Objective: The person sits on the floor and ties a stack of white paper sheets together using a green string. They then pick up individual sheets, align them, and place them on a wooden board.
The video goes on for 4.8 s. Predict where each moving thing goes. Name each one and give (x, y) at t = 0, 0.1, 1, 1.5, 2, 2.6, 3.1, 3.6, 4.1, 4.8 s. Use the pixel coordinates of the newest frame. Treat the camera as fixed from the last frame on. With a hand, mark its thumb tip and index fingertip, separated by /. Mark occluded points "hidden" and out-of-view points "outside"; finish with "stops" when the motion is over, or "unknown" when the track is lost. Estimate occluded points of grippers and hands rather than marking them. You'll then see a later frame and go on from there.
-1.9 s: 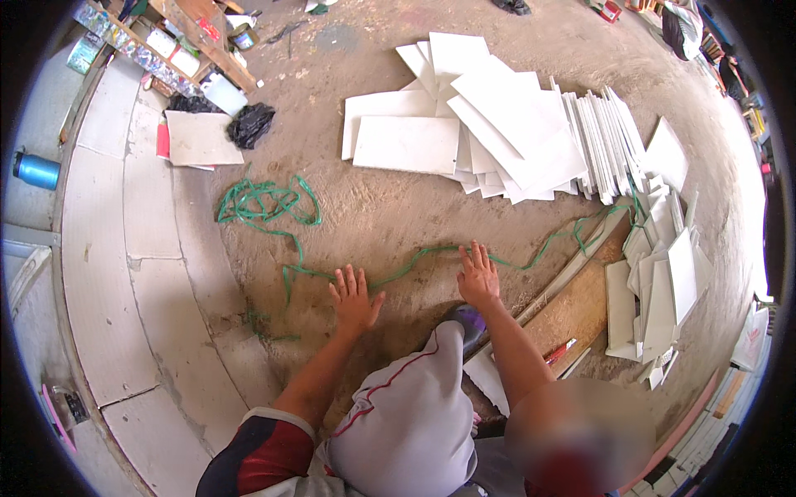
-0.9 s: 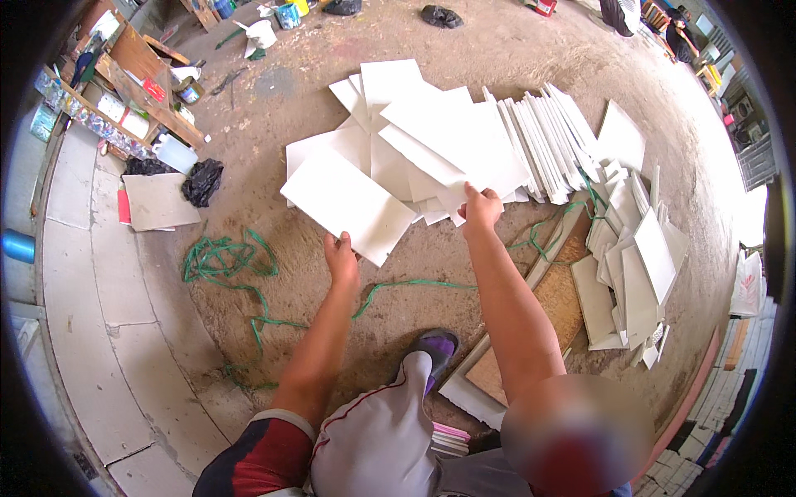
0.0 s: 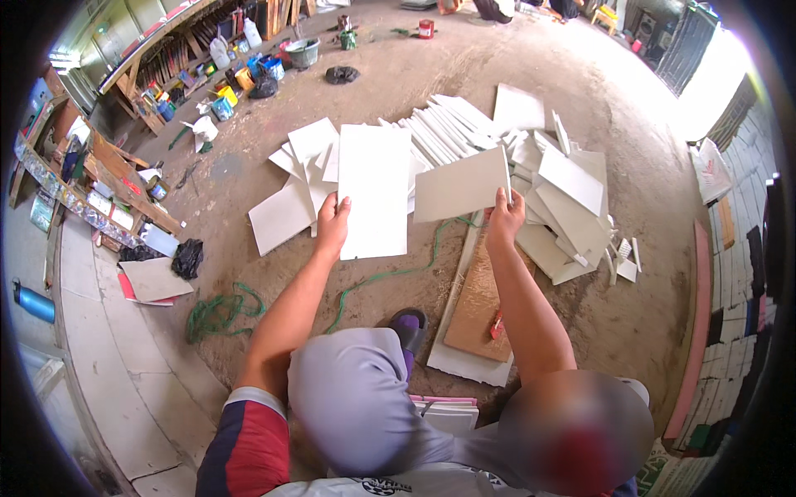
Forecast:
white rectangular sheet with corner marks: (374, 190) (392, 186) (488, 295) (458, 300) (474, 307) (483, 324) (483, 328) (481, 317) (484, 314) (476, 261)
white rectangular sheet: (461, 185) (473, 194) (460, 352) (457, 354) (467, 359) (461, 318) (462, 322) (455, 313) hidden hidden
red utility knife: (498, 326) (498, 326) (505, 308) (509, 299) (516, 300) (524, 300) stops
left hand: (346, 197)/(348, 193) (361, 189)/(364, 184) (464, 288)/(459, 276) (435, 306)/(435, 298) (451, 312)/(441, 298) (459, 304)/(462, 307) (461, 304)/(458, 308) (458, 294)/(451, 287) (462, 294)/(457, 284) (441, 238)/(437, 234)
right hand: (499, 185)/(502, 186) (515, 193)/(515, 193) (510, 272)/(534, 257) (496, 313)/(506, 312) (497, 296)/(512, 281) (486, 300)/(498, 279) (489, 299)/(498, 287) (485, 306)/(506, 298) (493, 299)/(511, 291) (491, 268)/(499, 250)

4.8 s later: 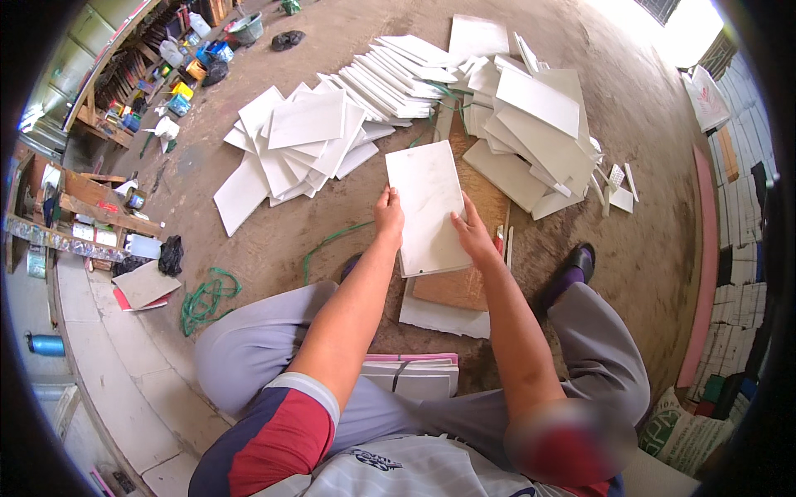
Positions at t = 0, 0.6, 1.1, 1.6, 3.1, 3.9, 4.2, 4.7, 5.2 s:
white rectangular sheet with corner marks: (429, 207) (421, 204) (431, 210) (425, 178) (319, 262) (331, 227) (331, 213) (307, 202) (325, 174)
white rectangular sheet: hidden hidden (416, 159) hidden (251, 279) (271, 263) stops
white rectangular sheet: hidden hidden hidden hidden (303, 124) (303, 124) (303, 124) (300, 123) (352, 118)
left hand: (392, 189)/(391, 185) (387, 187)/(386, 176) (393, 194)/(404, 191) (385, 148)/(390, 154) (306, 297)/(308, 298) (267, 219)/(274, 222) (275, 198)/(281, 202) (278, 197)/(285, 200) (298, 163)/(307, 162)
right hand: (450, 214)/(459, 192) (444, 214)/(456, 186) (458, 230)/(470, 200) (451, 196)/(464, 165) (334, 257)/(339, 245) (351, 225)/(358, 218) (351, 213)/(357, 207) (346, 131)/(358, 132) (389, 108)/(390, 110)

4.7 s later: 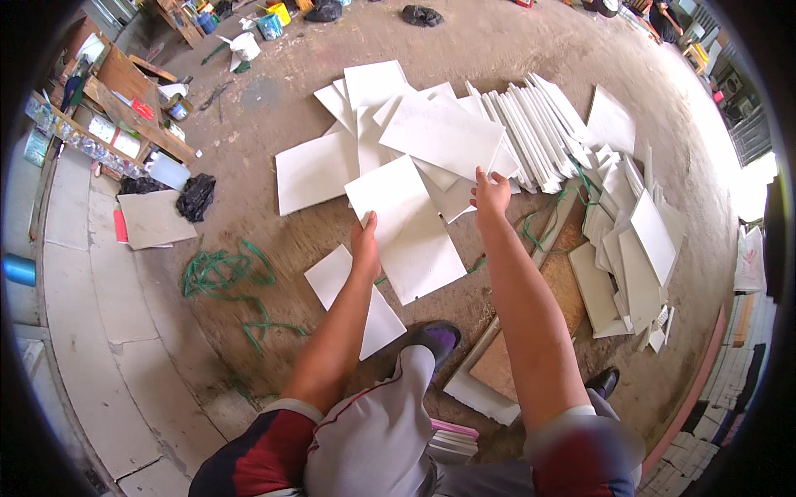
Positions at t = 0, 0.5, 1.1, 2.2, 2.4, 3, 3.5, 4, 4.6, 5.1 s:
white rectangular sheet with corner marks: (405, 229) (460, 226) (508, 252) (522, 266) (531, 268) (460, 255) (469, 222) (427, 231) (413, 248) (392, 279)
white rectangular sheet: (442, 135) (526, 185) (572, 200) (524, 228) (516, 232) (409, 233) (368, 232) (364, 305) (355, 295) (340, 294)
left hand: (378, 209)/(378, 210) (439, 199)/(440, 196) (493, 233)/(490, 229) (492, 246)/(502, 247) (501, 248)/(511, 249) (438, 248)/(430, 240) (357, 255)/(363, 247) (324, 282)/(341, 273) (353, 330)/(349, 322) (352, 330)/(346, 321)
right hand: (482, 171)/(489, 176) (553, 187)/(549, 186) (533, 248)/(560, 238) (555, 263)/(565, 255) (562, 264)/(571, 256) (483, 272)/(495, 267) (472, 259)/(482, 252) (450, 256)/(458, 243) (424, 279)/(431, 269) (413, 297)/(416, 286)

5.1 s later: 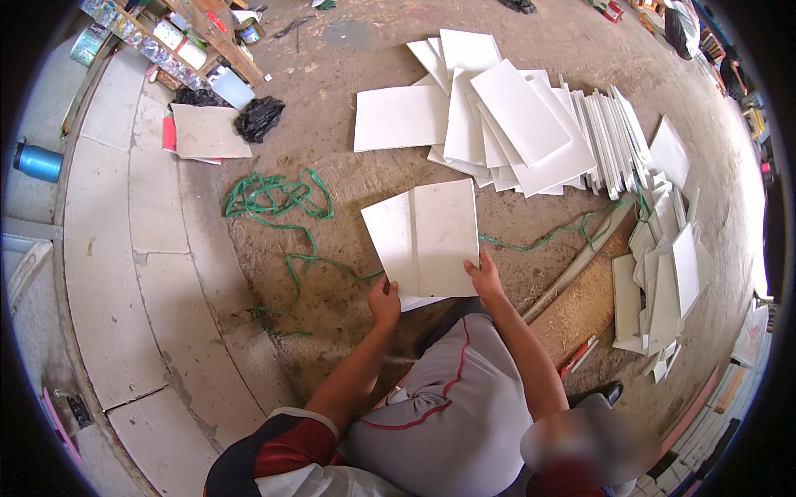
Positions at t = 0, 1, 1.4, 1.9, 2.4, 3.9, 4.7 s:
white rectangular sheet with corner marks: (446, 239) (454, 163) (456, 173) (348, 229) (376, 241) (599, 241) (662, 293)
white rectangular sheet: (520, 112) (522, 113) (534, 123) (434, 220) (422, 242) (434, 257) (434, 257)
wider white sheet: (562, 159) (562, 159) (562, 159) (562, 159) (562, 159) (559, 131) (673, 263)
left hand: (395, 281)/(390, 272) (449, 193)/(442, 187) (444, 199)/(442, 194) (340, 263)/(352, 257) (366, 272)/(373, 267) (535, 164)/(532, 159) (647, 288)/(639, 267)
right hand: (465, 261)/(468, 251) (530, 159)/(556, 139) (537, 166)/(555, 160) (465, 257)/(470, 239) (446, 278)/(451, 258) (592, 276)/(596, 272) (638, 321)/(650, 322)

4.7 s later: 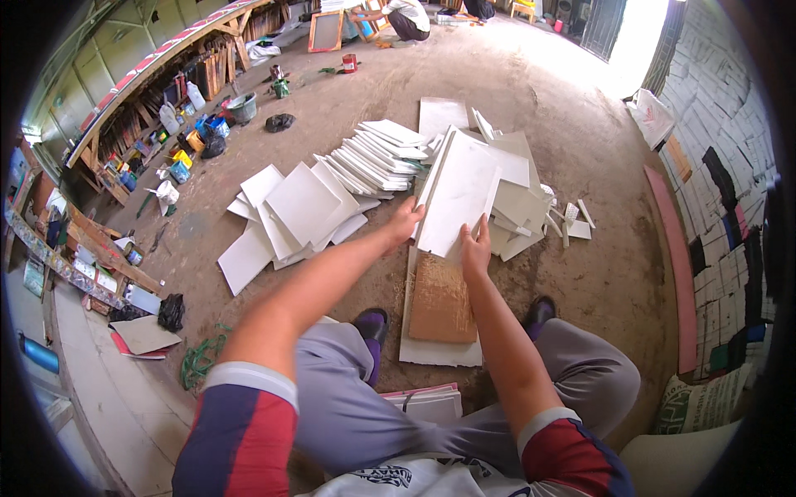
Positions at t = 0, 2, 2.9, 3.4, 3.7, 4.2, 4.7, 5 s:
white rectangular sheet with corner marks: (460, 195) (436, 302) (433, 300) (432, 300) (438, 299) (447, 278) (442, 301) (439, 301)
wider white sheet: (434, 174) (464, 283) stops
left hand: (422, 205)/(419, 203) (410, 313)/(402, 305) (411, 311)/(404, 303) (409, 312)/(400, 306) (421, 310)/(410, 302) (434, 276)/(430, 261) (414, 302)/(399, 297) (418, 312)/(405, 305)
right hand: (462, 227)/(481, 216) (455, 325)/(464, 309) (447, 323)/(454, 303) (445, 321)/(456, 300) (449, 314)/(462, 302) (459, 271)/(459, 263) (456, 299)/(469, 285) (449, 303)/(465, 288)

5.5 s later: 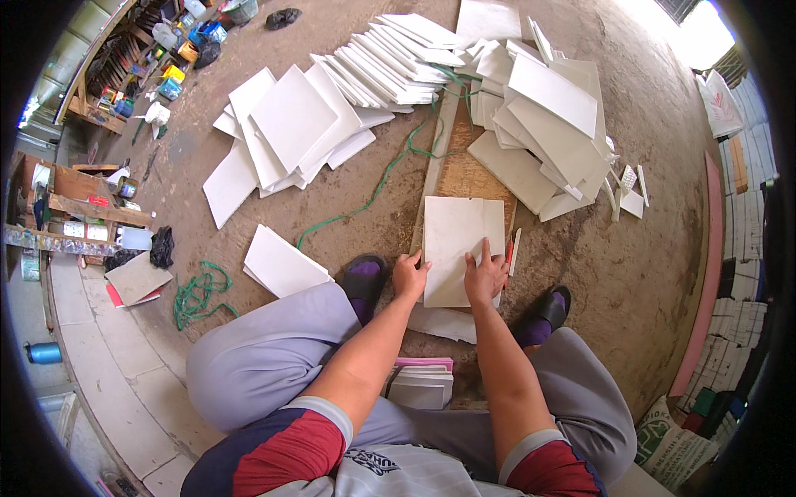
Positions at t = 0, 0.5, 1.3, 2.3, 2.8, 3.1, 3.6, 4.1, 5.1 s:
left hand: (431, 264)/(420, 251) (429, 261)/(420, 248) (430, 260)/(421, 248) (428, 254)/(419, 244) (429, 255)/(422, 240) (428, 255)/(422, 241) (428, 254)/(420, 244) (430, 255)/(420, 245) (423, 249)/(414, 240)
right hand: (469, 257)/(487, 240) (468, 257)/(488, 241) (471, 258)/(488, 241) (458, 267)/(473, 243) (455, 272)/(469, 247) (456, 272)/(469, 247) (454, 270)/(468, 246) (454, 270)/(468, 246) (458, 266)/(480, 246)

